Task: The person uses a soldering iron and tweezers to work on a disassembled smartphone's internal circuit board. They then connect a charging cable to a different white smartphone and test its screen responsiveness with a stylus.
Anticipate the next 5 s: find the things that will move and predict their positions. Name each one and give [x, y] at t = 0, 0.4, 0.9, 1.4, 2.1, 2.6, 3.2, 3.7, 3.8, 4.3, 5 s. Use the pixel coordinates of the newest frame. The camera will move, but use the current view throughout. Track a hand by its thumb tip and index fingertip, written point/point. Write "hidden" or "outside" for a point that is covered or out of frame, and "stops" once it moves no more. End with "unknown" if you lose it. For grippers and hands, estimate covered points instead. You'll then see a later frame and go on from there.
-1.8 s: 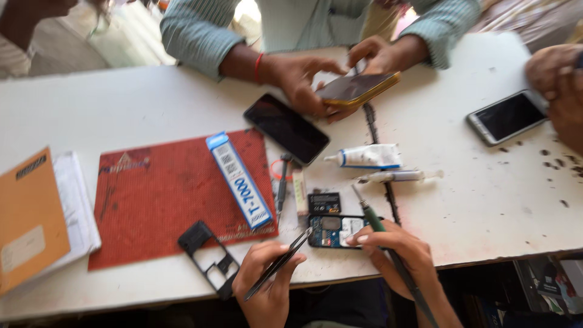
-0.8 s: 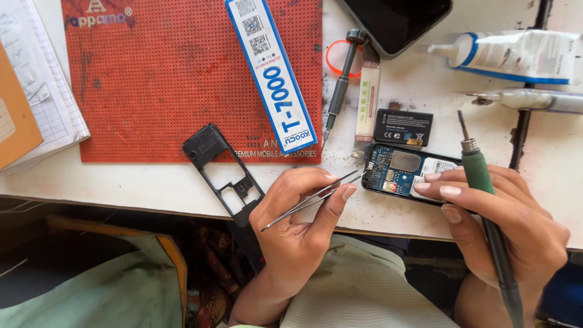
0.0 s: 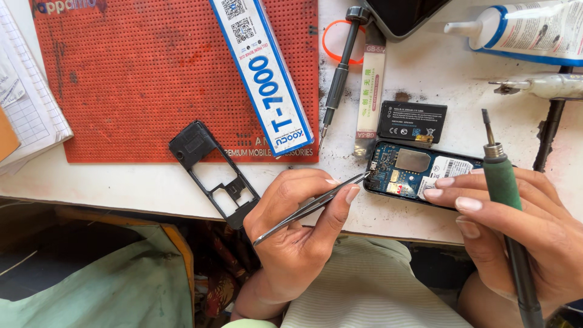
black metal tweezers: [310, 208] [308, 214] [301, 221] [297, 224] [295, 222] [293, 224] [296, 224] [293, 222] [292, 220] [329, 191] [296, 209]
green-grip soldering iron: [510, 214] [509, 218] [503, 220] [499, 224] [500, 223] [499, 226] [499, 224] [496, 225] [495, 225] [476, 219] [446, 224]
left hand: [351, 191]/[332, 185] [347, 196]/[328, 190] [341, 201]/[324, 195] [339, 204]/[322, 197] [335, 204]/[316, 197] [335, 206]/[314, 199] [339, 205]/[318, 197] [334, 204]/[317, 197] [333, 206]/[316, 197] [318, 214]/[316, 213] [317, 203]/[316, 197]
right hand: [463, 208]/[469, 191] [466, 219]/[467, 197] [455, 233]/[461, 213] [451, 242]/[452, 226] [454, 240]/[453, 218] [452, 245]/[447, 225] [452, 240]/[454, 220] [451, 244]/[448, 221] [451, 240]/[450, 218] [432, 210]/[435, 192] [406, 234]/[406, 202]

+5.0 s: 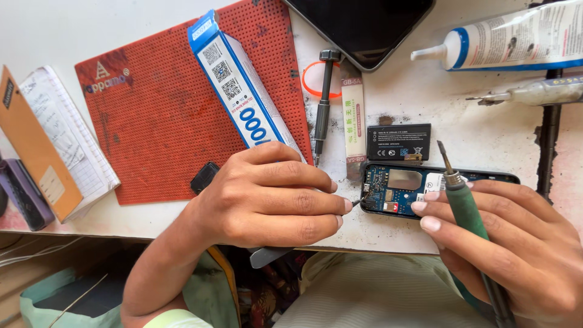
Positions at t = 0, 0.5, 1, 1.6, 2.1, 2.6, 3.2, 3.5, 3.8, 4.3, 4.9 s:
black metal tweezers: [312, 231] [315, 238] [313, 239] [312, 240] [310, 242] [311, 243] [313, 244] [314, 245] [315, 246] [319, 249] [324, 251]
green-grip soldering iron: [475, 232] [480, 238] [483, 238] [483, 239] [484, 239] [485, 239] stops
left hand: [331, 224]/[330, 218] [340, 230]/[334, 228] [338, 228]/[332, 227] [339, 231]/[330, 231] [337, 233]/[331, 233] [341, 234]/[332, 232] [341, 237]/[333, 235] [344, 233]/[335, 232] [345, 231]/[336, 231] [350, 229]/[336, 234] [361, 235]/[329, 239]
right hand: [435, 244]/[427, 213] [443, 261]/[429, 224] [444, 262]/[431, 225] [446, 261]/[432, 228] [445, 259]/[437, 230] [445, 258]/[434, 230] [445, 258]/[437, 231] [443, 257]/[436, 230] [443, 258]/[436, 230] [446, 262]/[435, 232] [444, 264]/[437, 234]

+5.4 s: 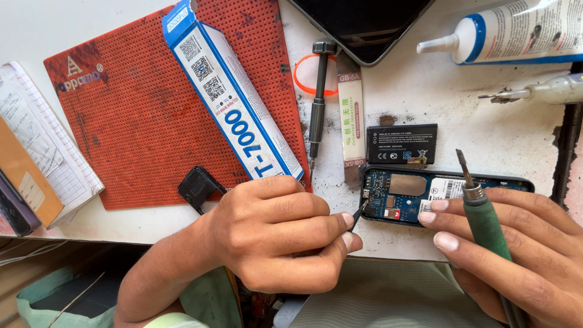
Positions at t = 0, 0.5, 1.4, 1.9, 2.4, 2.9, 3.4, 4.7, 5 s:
black metal tweezers: [322, 257] [315, 258] [323, 261] [321, 257] [316, 260] [321, 256] [320, 258] [311, 260] [313, 257]

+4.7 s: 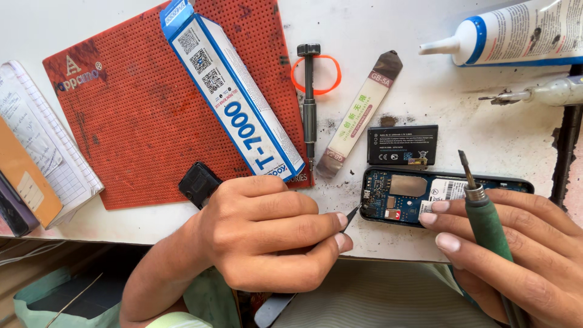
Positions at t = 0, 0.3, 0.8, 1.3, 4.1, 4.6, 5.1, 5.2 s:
black metal tweezers: [310, 260] [312, 256] [315, 256] [318, 257] hidden hidden [219, 50] [219, 53]

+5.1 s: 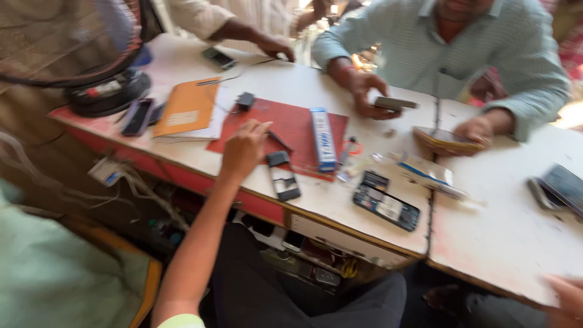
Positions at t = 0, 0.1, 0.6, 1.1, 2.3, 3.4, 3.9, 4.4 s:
black charger with cable: [245, 101] [245, 101] [245, 101] [245, 101] outside outside outside [76, 293]
left hand: [264, 134]/[268, 124] [264, 130]/[266, 120] [242, 129]/[243, 122] [219, 108]/[219, 104] outside outside outside outside
right hand: [521, 248]/[528, 238] [451, 241]/[447, 229] [267, 200]/[258, 175] [288, 185]/[289, 168] [240, 90]/[211, 70] unknown

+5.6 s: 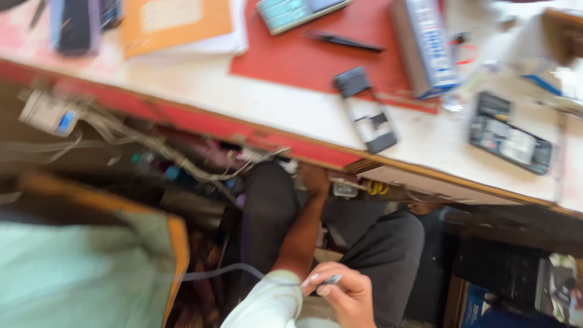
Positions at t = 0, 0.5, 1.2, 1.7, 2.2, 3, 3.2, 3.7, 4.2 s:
black charger with cable: [264, 275] [313, 271] [99, 316] outside outside [77, 316] [64, 309] [53, 306] [48, 306]
white smartphone with blue case: hidden hidden [234, 223] [232, 229] [214, 232] [217, 227] [231, 226] [213, 253] [210, 258]
left hand: [329, 157]/[317, 147] [331, 145]/[325, 147] [234, 234]/[242, 229] [233, 243]/[244, 239] [246, 253]/[222, 231] [248, 251]/[225, 226] [257, 264]/[232, 229] [127, 257]/[202, 221] [122, 268]/[207, 232]
right hand: [319, 288]/[314, 282] [310, 276]/[303, 267] [277, 264]/[277, 256] [267, 276]/[269, 267] [270, 270]/[272, 260] [273, 249]/[268, 231] [277, 239]/[267, 226] [262, 257]/[250, 243] [262, 260]/[251, 244]

